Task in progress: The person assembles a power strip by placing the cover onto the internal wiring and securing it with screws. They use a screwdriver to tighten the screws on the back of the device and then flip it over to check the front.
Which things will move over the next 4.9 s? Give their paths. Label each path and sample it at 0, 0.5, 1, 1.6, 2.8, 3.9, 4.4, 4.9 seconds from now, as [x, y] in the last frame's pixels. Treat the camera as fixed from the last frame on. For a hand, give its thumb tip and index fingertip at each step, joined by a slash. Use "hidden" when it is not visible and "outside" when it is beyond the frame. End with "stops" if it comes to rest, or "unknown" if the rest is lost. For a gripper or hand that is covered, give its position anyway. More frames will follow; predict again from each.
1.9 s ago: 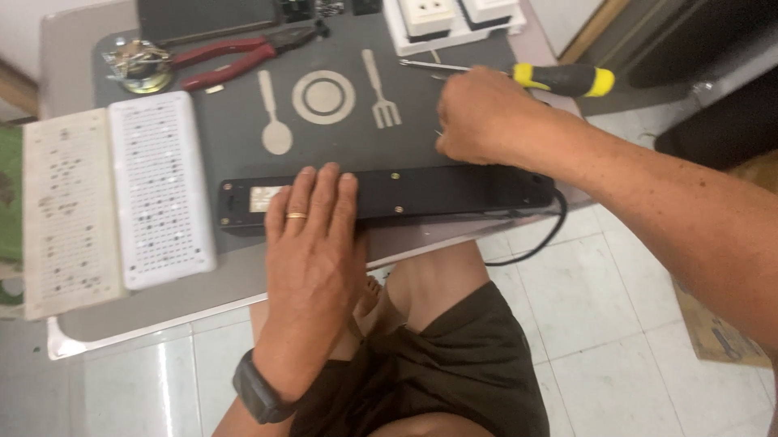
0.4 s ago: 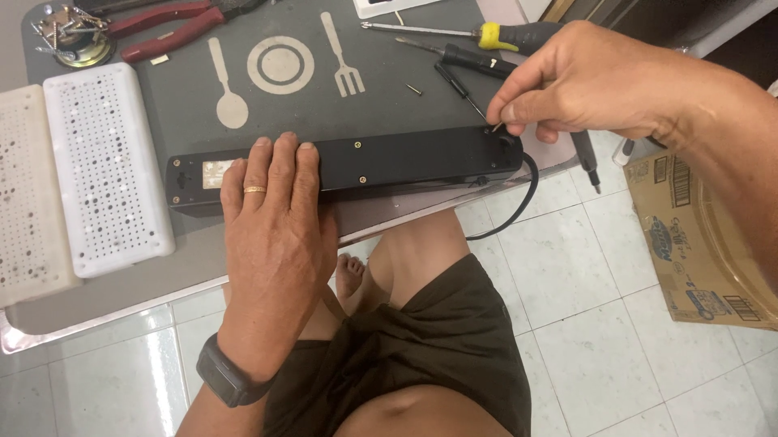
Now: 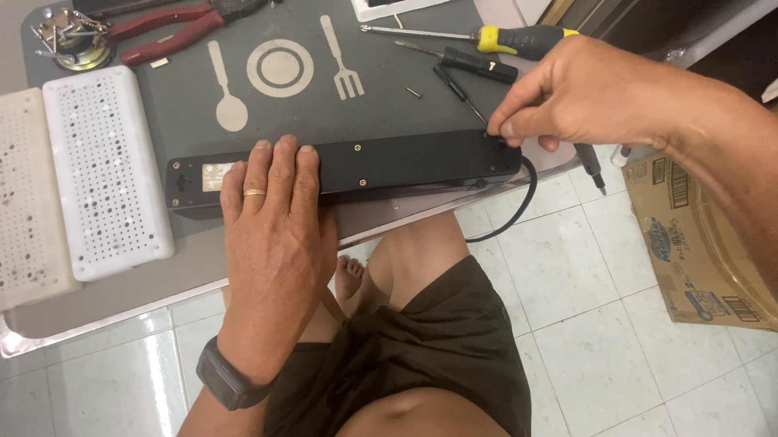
black precision screwdriver with blue cap: [587, 155] [587, 155] [587, 155] [587, 155] [587, 155] [614, 136] [585, 151] [573, 148]
small metal screw: [413, 92] [413, 92] [413, 92] hidden [496, 165] [505, 177] stops
left hand: [312, 203]/[309, 152] [311, 203]/[309, 151] [309, 202]/[307, 153] [309, 197]/[309, 148] [297, 201]/[344, 151] [335, 206]/[348, 150] [349, 210]/[392, 162] [339, 209]/[393, 164]
right hand: [504, 129]/[494, 143] [496, 137]/[499, 140] [509, 103]/[510, 119] [436, 77]/[437, 89] [494, 162]/[494, 154] [657, 25]/[644, 76] [638, 14]/[642, 84] [601, 57]/[616, 89]

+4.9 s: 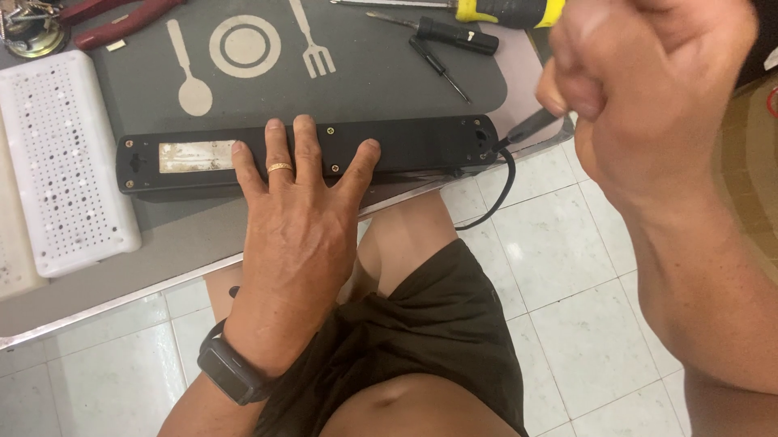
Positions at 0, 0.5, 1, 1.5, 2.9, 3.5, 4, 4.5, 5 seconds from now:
black precision screwdriver with blue cap: [545, 118] [549, 98] [552, 102] [552, 107] [535, 112] [545, 106] [547, 102] [549, 107] [551, 108]
left hand: [310, 195]/[363, 144] [311, 196]/[362, 141] [316, 194]/[363, 140] [316, 193]/[363, 141] [327, 200]/[366, 143] [319, 198]/[364, 141] [324, 215]/[367, 144] [325, 213]/[367, 146] [323, 208]/[367, 145]
right hand: [574, 15]/[590, 50] [519, 79]/[530, 56] [525, 120]/[562, 81] [535, 113]/[581, 99] [504, 132]/[557, 117] [533, 124]/[561, 103] [531, 123]/[562, 98] [541, 128]/[567, 107] [533, 128]/[579, 102]

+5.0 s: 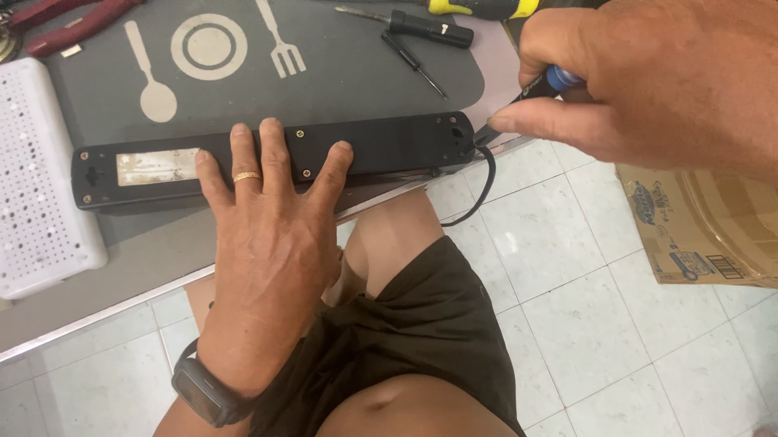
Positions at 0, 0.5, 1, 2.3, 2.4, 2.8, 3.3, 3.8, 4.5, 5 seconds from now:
black power strip: [275, 159] [276, 159] [274, 160] [271, 161] [272, 161] [280, 162] [273, 162] [274, 161] [275, 160] [296, 155]
black precision screwdriver with blue cap: [526, 100] [524, 102] [524, 100] [524, 58] [524, 55] [529, 62] [523, 56] [514, 69] [515, 65] [389, 58]
left hand: [294, 213]/[336, 145] [296, 218]/[337, 148] [289, 204]/[332, 146] [282, 201]/[331, 148] [286, 201]/[330, 146] [287, 211]/[330, 145] [282, 202]/[328, 149] [275, 204]/[326, 147] [289, 208]/[331, 146] [335, 199]/[340, 135]
right hand: [508, 121]/[553, 92] [519, 129]/[533, 84] [508, 118]/[543, 94] unknown

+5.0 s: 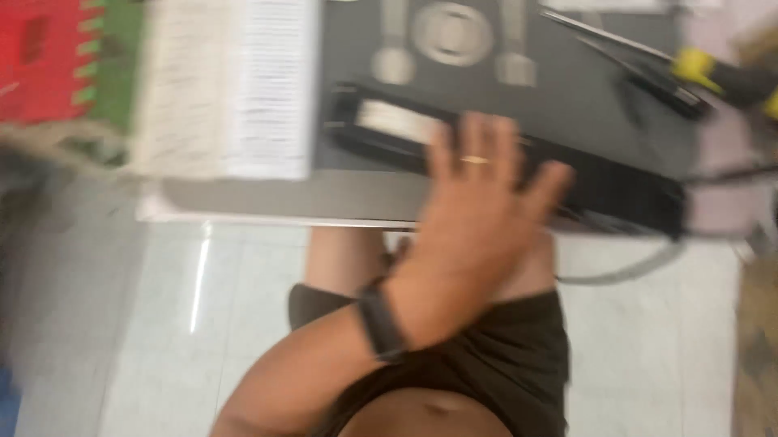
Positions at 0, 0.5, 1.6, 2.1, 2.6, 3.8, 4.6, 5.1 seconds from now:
black power strip: [508, 164] [483, 165] [473, 164] [471, 162] [471, 162] [469, 161] [471, 160] [479, 161]
black precision screwdriver with blue cap: [671, 119] [539, 57] [386, 39] [381, 25] [364, 37] [383, 34] [392, 31] [378, 26]
left hand: [524, 217]/[562, 164] [521, 183]/[518, 168] [524, 174]/[499, 162] [513, 167]/[495, 159] [514, 166]/[492, 158] [516, 163]/[489, 158] [519, 164]/[494, 153] [527, 171]/[500, 151]

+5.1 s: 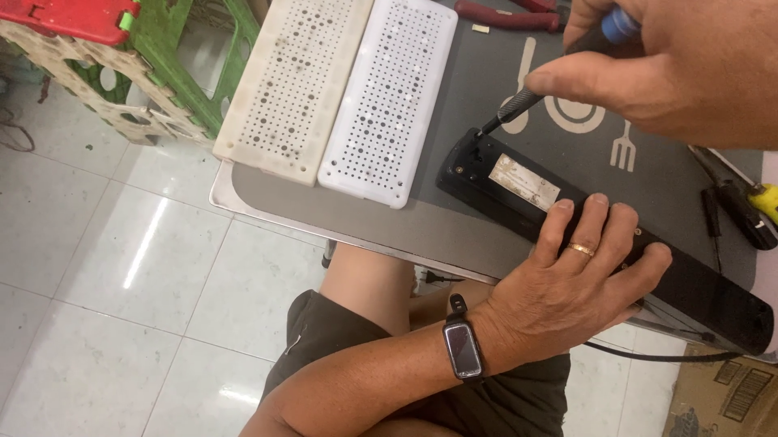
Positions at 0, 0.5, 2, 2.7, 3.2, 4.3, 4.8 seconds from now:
black precision screwdriver with blue cap: [550, 80] [548, 79] [547, 149] [527, 117] [512, 107] [525, 112] [523, 121]
left hand: [649, 265]/[645, 246] [645, 270]/[646, 248] [632, 295]/[655, 247] [649, 265]/[648, 250] [645, 266]/[641, 247] [645, 268]/[642, 249] [645, 259]/[633, 247]
right hand: [535, 84]/[596, 75] [539, 85]/[589, 68] [534, 148]/[572, 125] [486, 132]/[539, 86] [461, 112]/[491, 59] [522, 116]/[541, 74] [502, 122]/[572, 94]

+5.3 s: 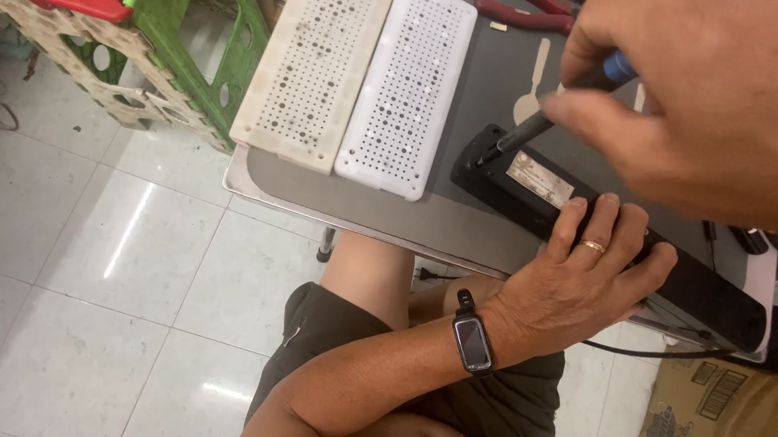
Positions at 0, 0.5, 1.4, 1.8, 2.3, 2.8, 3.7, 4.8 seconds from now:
black power strip: [609, 238] [609, 236] [610, 242] [633, 252] [639, 254] [623, 252] stops
black precision screwdriver with blue cap: [553, 109] [552, 113] [698, 54] outside outside [742, 222] [730, 221] [732, 218]
left hand: [652, 257]/[650, 246] [645, 268]/[653, 245] [636, 315]/[657, 251] [669, 315]/[666, 264] [671, 312]/[669, 270] [622, 312]/[658, 250] [595, 283]/[631, 229] [604, 276]/[632, 231]
right hand: [547, 113]/[582, 66] [533, 124]/[607, 106] outside outside outside [713, 230]/[768, 179] [703, 204]/outside [711, 222]/[767, 221]

